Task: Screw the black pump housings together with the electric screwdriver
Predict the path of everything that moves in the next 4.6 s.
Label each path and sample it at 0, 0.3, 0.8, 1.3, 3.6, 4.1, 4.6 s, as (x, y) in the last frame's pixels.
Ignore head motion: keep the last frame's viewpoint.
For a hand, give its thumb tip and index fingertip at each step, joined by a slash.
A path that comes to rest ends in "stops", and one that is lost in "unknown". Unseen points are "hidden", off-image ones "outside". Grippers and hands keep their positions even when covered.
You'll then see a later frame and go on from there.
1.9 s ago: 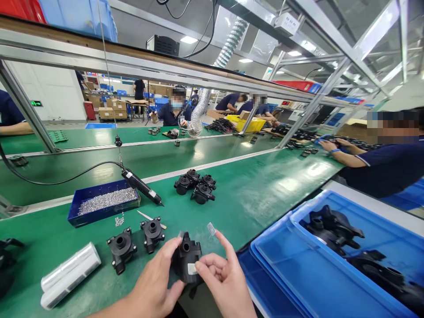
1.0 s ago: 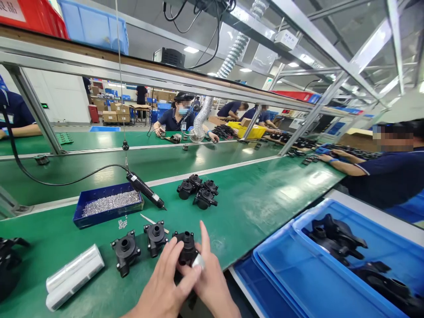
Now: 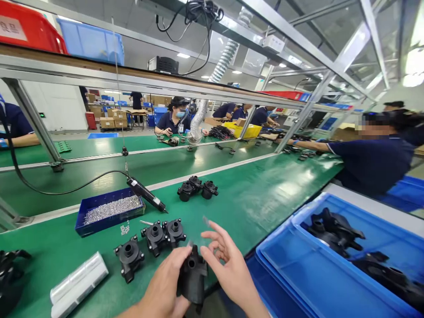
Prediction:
black pump housing: (193, 276) (193, 274) (192, 274) (191, 274) (152, 226) outside hidden
small silver label: (206, 221) (200, 284) (195, 286) (194, 285) hidden hidden hidden
small silver label: (190, 244) (188, 242) (188, 243) (188, 243) hidden hidden (294, 227)
right hand: (204, 246)/(206, 226) (206, 273)/(204, 288) (203, 278)/(199, 290) (203, 278)/(198, 286) (158, 243)/(160, 224) outside (334, 257)/(323, 245)

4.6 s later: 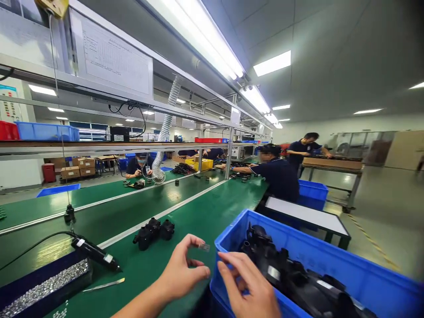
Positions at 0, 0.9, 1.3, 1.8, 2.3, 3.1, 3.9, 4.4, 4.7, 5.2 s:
black pump housing: (145, 238) (139, 251) outside outside outside outside (292, 287) hidden hidden hidden
small silver label: (205, 247) (149, 271) (125, 281) outside outside outside hidden hidden hidden hidden
left hand: (208, 275)/(204, 249) outside/(104, 288) outside/(117, 314) outside/(113, 310) stops
right hand: (222, 264)/(218, 257) (138, 242)/(142, 225) (124, 289)/(126, 291) outside outside outside (309, 302)/(253, 266) (142, 297)/(144, 302) outside outside

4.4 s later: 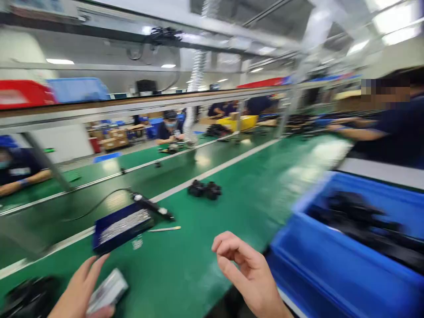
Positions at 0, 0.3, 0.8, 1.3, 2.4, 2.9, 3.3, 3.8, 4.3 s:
black pump housing: (213, 190) (213, 190) (213, 190) (213, 190) (213, 190) (213, 190) (208, 189) (193, 241) (170, 262)
roll of silver labels: (108, 292) (88, 303) (88, 282) (92, 287) (102, 294) (103, 274) stops
small silver label: hidden hidden hidden hidden (115, 232) (177, 184) (208, 160) (205, 191) (203, 215)
left hand: (107, 294)/(111, 256) (103, 316)/(104, 265) (102, 291)/(104, 275) (99, 279)/(102, 286) (98, 281)/(100, 295) (92, 281)/(87, 266) unknown
right hand: (213, 255)/(214, 258) (131, 290)/(122, 280) (117, 272)/(113, 270) (117, 266)/(115, 269) (115, 273)/(113, 239) (148, 234)/(140, 220) (205, 183)/(208, 161) (194, 224)/(200, 197) (192, 248)/(205, 218)

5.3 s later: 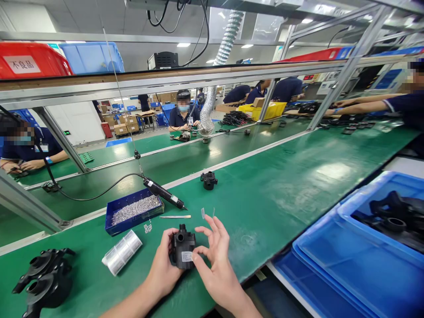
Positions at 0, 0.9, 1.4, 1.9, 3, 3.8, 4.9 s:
black pump housing: (209, 180) (209, 180) (209, 180) (211, 188) (183, 255) (183, 255) outside
small silver label: (203, 213) hidden hidden hidden (190, 261) (187, 262) hidden
small silver label: (214, 212) hidden hidden hidden (198, 227) hidden hidden

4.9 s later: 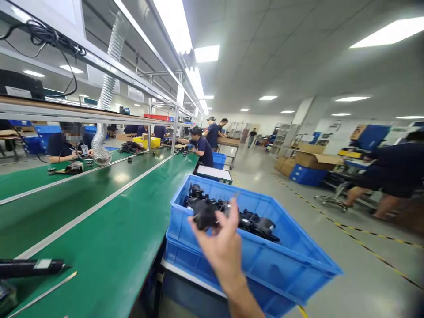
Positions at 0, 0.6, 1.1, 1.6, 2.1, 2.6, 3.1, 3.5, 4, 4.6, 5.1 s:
small silver label: hidden (156, 225) outside outside outside outside outside outside outside hidden hidden
right hand: (190, 222)/(227, 200) (164, 237)/(162, 232) outside outside/(18, 316) outside outside outside outside outside outside outside

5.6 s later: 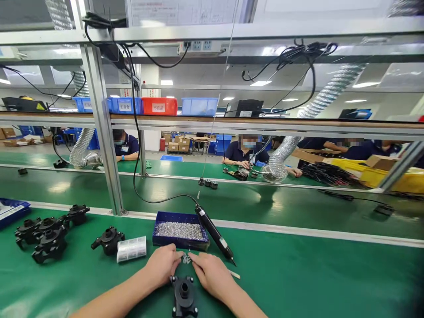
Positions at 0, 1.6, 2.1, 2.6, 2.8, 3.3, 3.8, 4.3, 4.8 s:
black pump housing: (185, 297) (181, 300) (176, 298) (175, 293) (175, 293) (176, 293) (166, 282) (170, 267) (170, 260)
left hand: (179, 261)/(181, 266) (174, 280)/(166, 294) (172, 275)/(164, 288) (171, 272)/(165, 285) (171, 274)/(165, 285) (170, 274)/(165, 284) (175, 271)/(170, 272) (168, 259)/(167, 254) (167, 257)/(165, 248)

